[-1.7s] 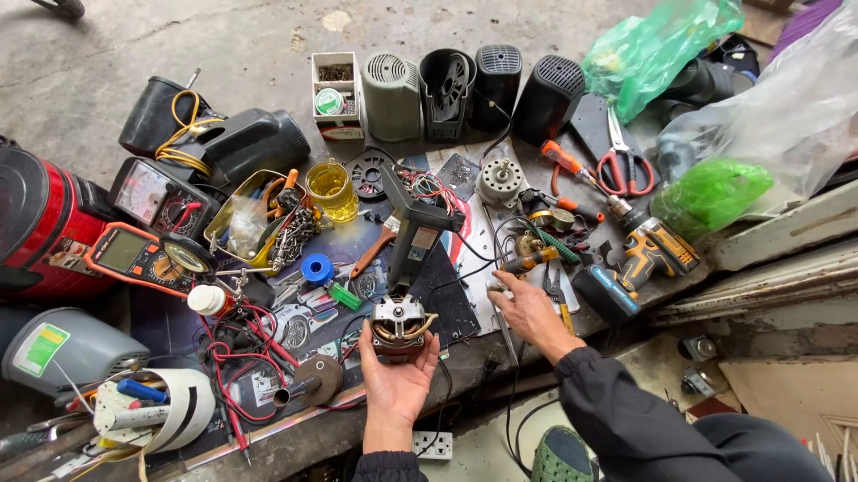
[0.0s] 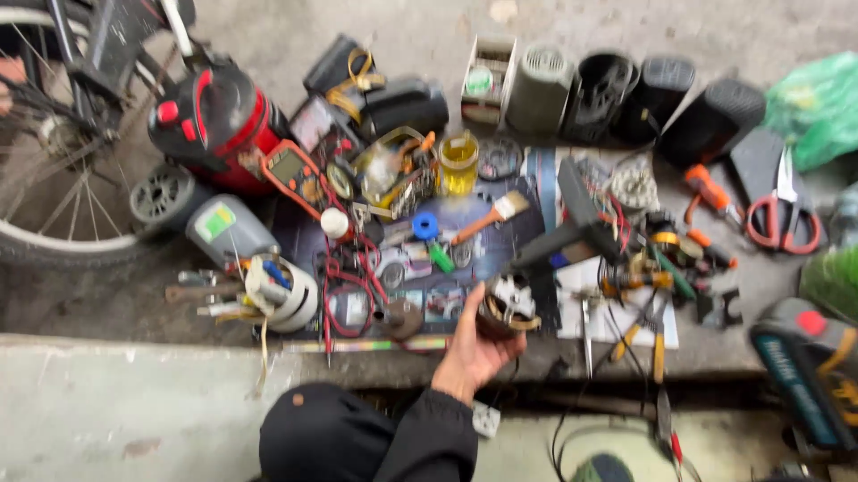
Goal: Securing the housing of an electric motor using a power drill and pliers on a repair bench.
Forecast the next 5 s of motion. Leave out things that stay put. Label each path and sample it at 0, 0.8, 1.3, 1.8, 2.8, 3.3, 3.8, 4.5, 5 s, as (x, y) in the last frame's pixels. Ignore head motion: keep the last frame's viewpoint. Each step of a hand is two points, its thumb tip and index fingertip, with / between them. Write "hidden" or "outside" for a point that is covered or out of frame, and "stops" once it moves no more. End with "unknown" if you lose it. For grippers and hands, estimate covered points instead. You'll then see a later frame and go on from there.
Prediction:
electric fan motor with grey stand: (508, 307) (521, 329) stops
yellow and black cordless drill: hidden (700, 338) (694, 341) (695, 345) (679, 342) (680, 340) (679, 337) (695, 337) (692, 336)
left hand: (482, 288)/(511, 309) (505, 315)/(524, 323) (507, 319)/(520, 322) (505, 314)/(513, 317) (504, 314)/(521, 325) (501, 313)/(518, 321) (503, 315)/(519, 323) (504, 312)/(517, 336) (503, 311)/(515, 335)

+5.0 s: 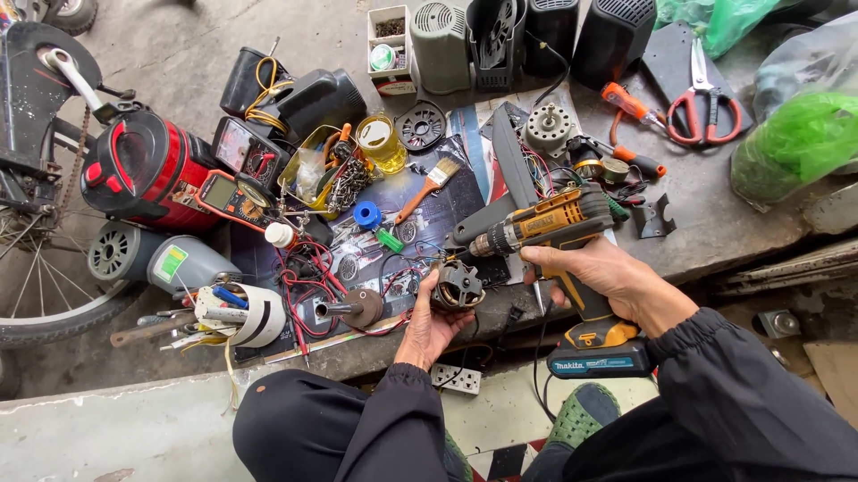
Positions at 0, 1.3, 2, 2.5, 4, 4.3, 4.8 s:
electric fan motor with grey stand: (457, 285) (455, 284) (442, 275) (427, 266) (430, 267) stops
yellow and black cordless drill: (563, 244) (561, 244) (593, 242) (567, 219) (560, 226) (550, 208) (546, 195)
left hand: (433, 267)/(457, 287) (432, 273)/(456, 273) (411, 260)/(448, 269) (402, 247)/(434, 261) (403, 249)/(436, 263) (403, 244)/(442, 271) (407, 248)/(442, 274)
right hand: (520, 252)/(523, 252) (529, 264)/(537, 271) (557, 250)/(559, 258) (528, 227)/(523, 227) (522, 242)/(516, 235) (515, 235)/(520, 233) (517, 225)/(519, 222)

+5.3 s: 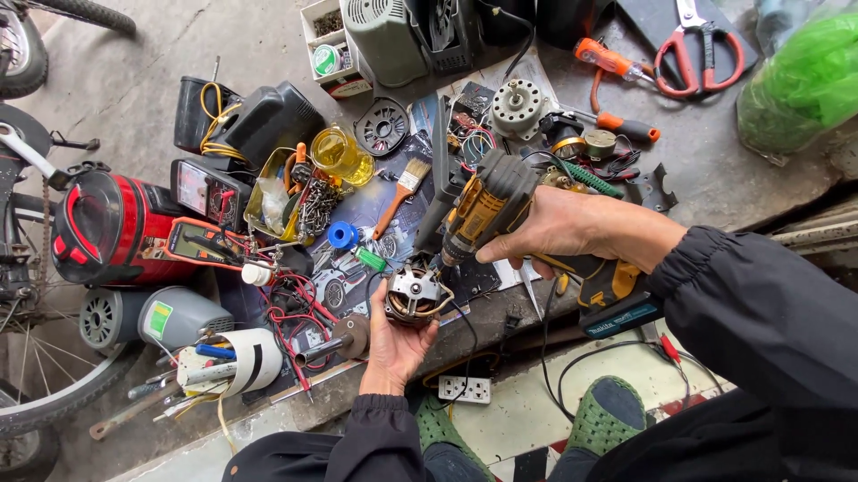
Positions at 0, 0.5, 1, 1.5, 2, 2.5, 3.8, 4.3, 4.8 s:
yellow and black cordless drill: (499, 212) (500, 210) (495, 215) (486, 227) (628, 294) (550, 333) (528, 306) stops
left hand: (381, 278)/(425, 296) (381, 278)/(425, 297) (379, 278)/(425, 298) (379, 283)/(423, 293) (373, 289)/(416, 285) (375, 289)/(419, 288) stops
right hand: (478, 259)/(485, 244) (479, 260)/(483, 242) (479, 270)/(473, 243) (497, 273)/(456, 243) (574, 310)/(566, 310) (512, 349)/(516, 356) (498, 337)/(524, 353) (500, 335)/(523, 350) (500, 341)/(527, 359)

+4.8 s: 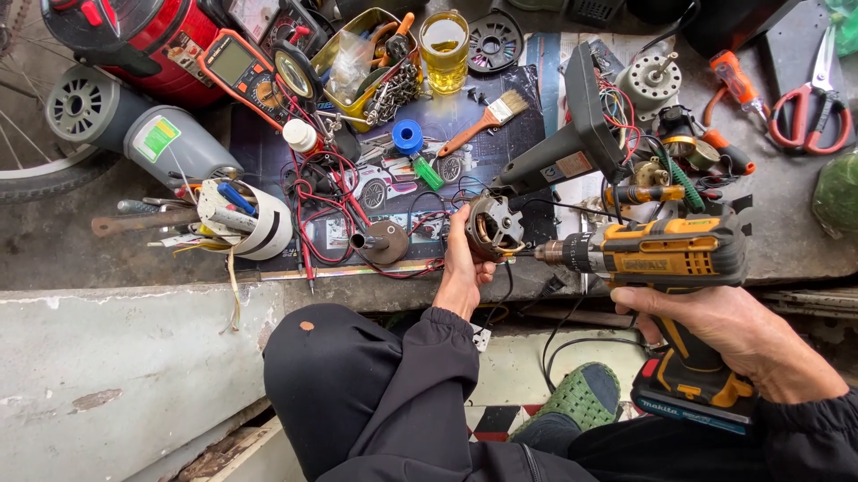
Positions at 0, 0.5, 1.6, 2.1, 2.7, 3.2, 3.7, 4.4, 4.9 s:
electric fan motor with grey stand: (495, 228) (495, 228) (494, 229) (492, 223) (507, 225) (531, 242) (572, 279) (561, 234) (557, 217)
yellow and black cordless drill: (664, 272) (666, 277) (656, 269) (815, 257) (836, 312) (812, 244) (799, 237) stops
left hand: (465, 206)/(498, 232) (465, 206)/(493, 230) (467, 207)/(494, 229) (464, 202)/(507, 231) (483, 204)/(525, 233) (518, 233)/(510, 249) (582, 282)/(533, 288) (572, 239)/(535, 244) (564, 215)/(504, 217)
right hand: (614, 290)/(633, 315) (614, 295)/(647, 324) (628, 312)/(600, 259) (767, 298)/(746, 230) (795, 292)/(809, 282) (787, 233)/(774, 228) (777, 227)/(782, 246) (744, 293)/(740, 272) (530, 356)/(545, 350)

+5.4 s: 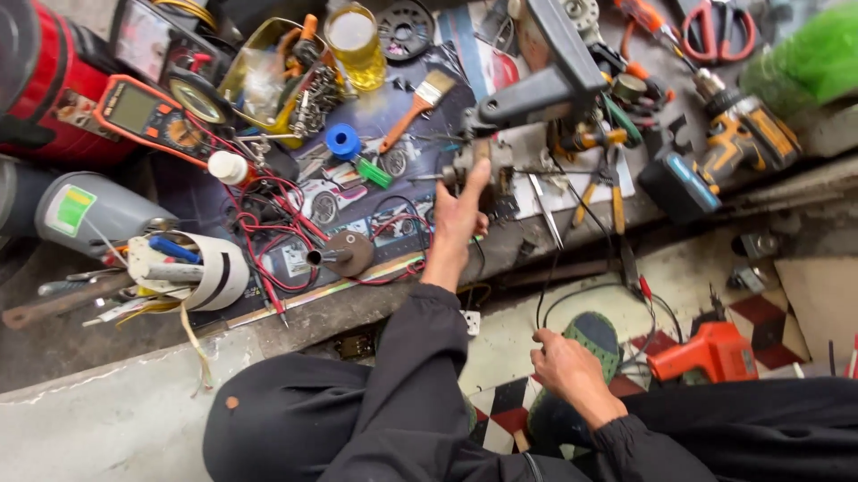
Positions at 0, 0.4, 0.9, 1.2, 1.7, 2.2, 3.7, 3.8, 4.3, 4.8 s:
white power strip: (471, 321) (471, 321) (456, 325) (453, 354) (484, 433) (484, 433) (484, 433) (484, 433) hidden hidden
small round metal motor on wires: (439, 208) (439, 208) (439, 208) (439, 208) (439, 208) (439, 208) (439, 208) (439, 208) (439, 208) (423, 201)
black power cord with plug: hidden (469, 258) (469, 258) (469, 258) (493, 322) (487, 293) (472, 265) (472, 259) (466, 245) (462, 243)
left hand: (485, 164)/(440, 179) (477, 174)/(446, 173) (397, 219)/(365, 210) (382, 265)/(355, 255) (386, 262)/(374, 254) (487, 291)/(474, 288) (455, 265)/(449, 258) (451, 258)/(443, 249) (449, 236)/(441, 232) (445, 231)/(437, 224)
right hand: (540, 351)/(539, 337) (525, 365)/(511, 358) (477, 348)/(473, 309) (476, 358)/(470, 350) (496, 376)/(495, 368) (490, 280)/(501, 281) (510, 240)/(530, 192) (493, 224)/(515, 166) (466, 209)/(476, 142) (473, 193)/(491, 124)

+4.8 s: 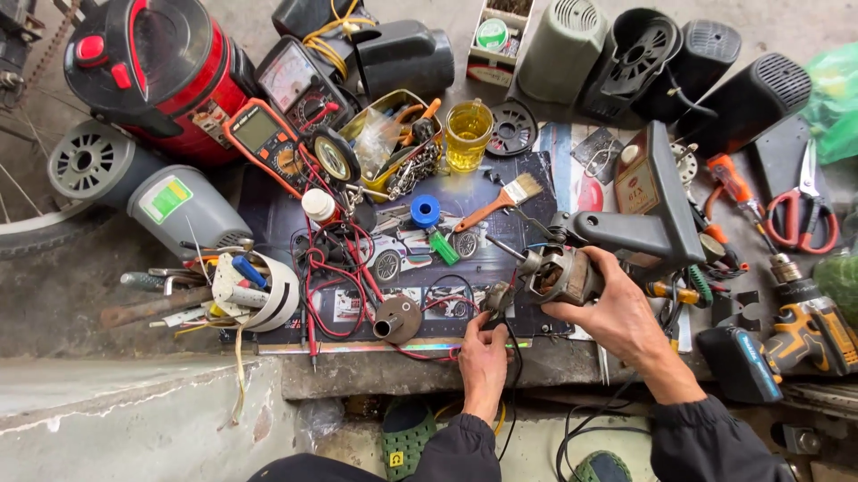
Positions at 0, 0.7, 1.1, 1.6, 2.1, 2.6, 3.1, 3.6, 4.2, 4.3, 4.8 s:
electric fan motor with grey stand: (564, 276) (711, 240) (827, 247) outside (821, 245) (766, 234) (777, 237) (751, 228) (611, 238) (586, 243) (544, 251)
small round metal motor on wires: (496, 299) (571, 272) (619, 262) (624, 269) (584, 234) (546, 213) hidden hidden hidden hidden hidden
black power cord with plug: (515, 345) (521, 300) hidden hidden hidden hidden hidden hidden hidden hidden hidden
left hand: (500, 327)/(490, 314) (518, 308)/(511, 295) (599, 263)/(597, 244) (642, 282)/(615, 246) (614, 253)/(588, 196) (524, 206)/(521, 189) (575, 235)/(559, 215) (722, 223)/(652, 190) (692, 205)/(579, 165) (629, 206)/(559, 169) (562, 235)/(519, 187)
right hand: (548, 310)/(580, 249) (751, 252)/(723, 212) outside outside outside/(840, 202) outside/(779, 197) outside/(785, 199) (828, 210)/(738, 204) (737, 196)/(572, 224) (747, 191)/(592, 216) (574, 262)/(538, 273)

